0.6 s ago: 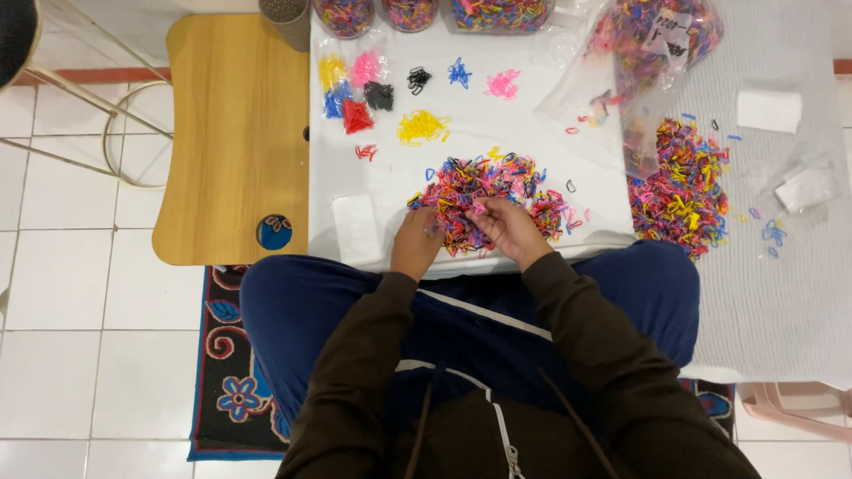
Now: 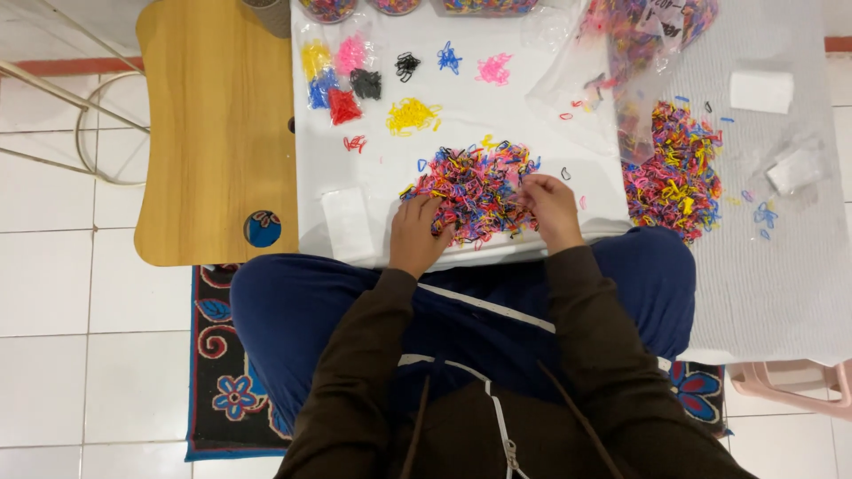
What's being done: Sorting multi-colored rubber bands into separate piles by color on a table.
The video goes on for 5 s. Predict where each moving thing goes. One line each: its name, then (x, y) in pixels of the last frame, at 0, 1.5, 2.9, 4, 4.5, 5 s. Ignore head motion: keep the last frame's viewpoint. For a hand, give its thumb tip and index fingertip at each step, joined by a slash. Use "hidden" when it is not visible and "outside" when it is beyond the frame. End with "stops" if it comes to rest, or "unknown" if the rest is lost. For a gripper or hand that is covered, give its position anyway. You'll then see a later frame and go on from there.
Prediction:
small bunch of pink rubber bands: (524, 188) (502, 135) (545, 180) (511, 176) (509, 162) (500, 159)
left hand: (452, 228)/(441, 199) (441, 239)/(439, 197) stops
right hand: (522, 183)/(522, 179) (514, 118)/(496, 122) (544, 181)/(546, 175) (502, 181)/(510, 176) (508, 161)/(505, 156) (505, 155)/(499, 151)

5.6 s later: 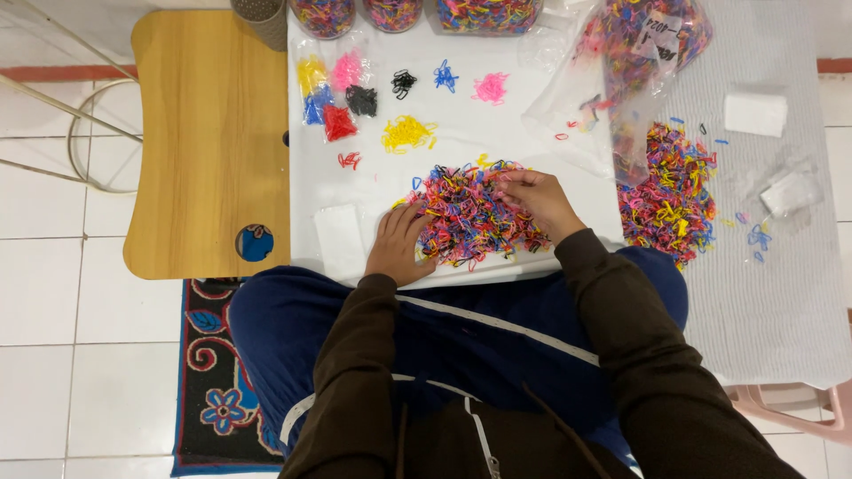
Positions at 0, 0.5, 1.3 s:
small bunch of pink rubber bands: (498, 182) (502, 95) (493, 88)
right hand: (499, 183)/(502, 175) (505, 98)/(505, 90) (653, 363)/(673, 389)

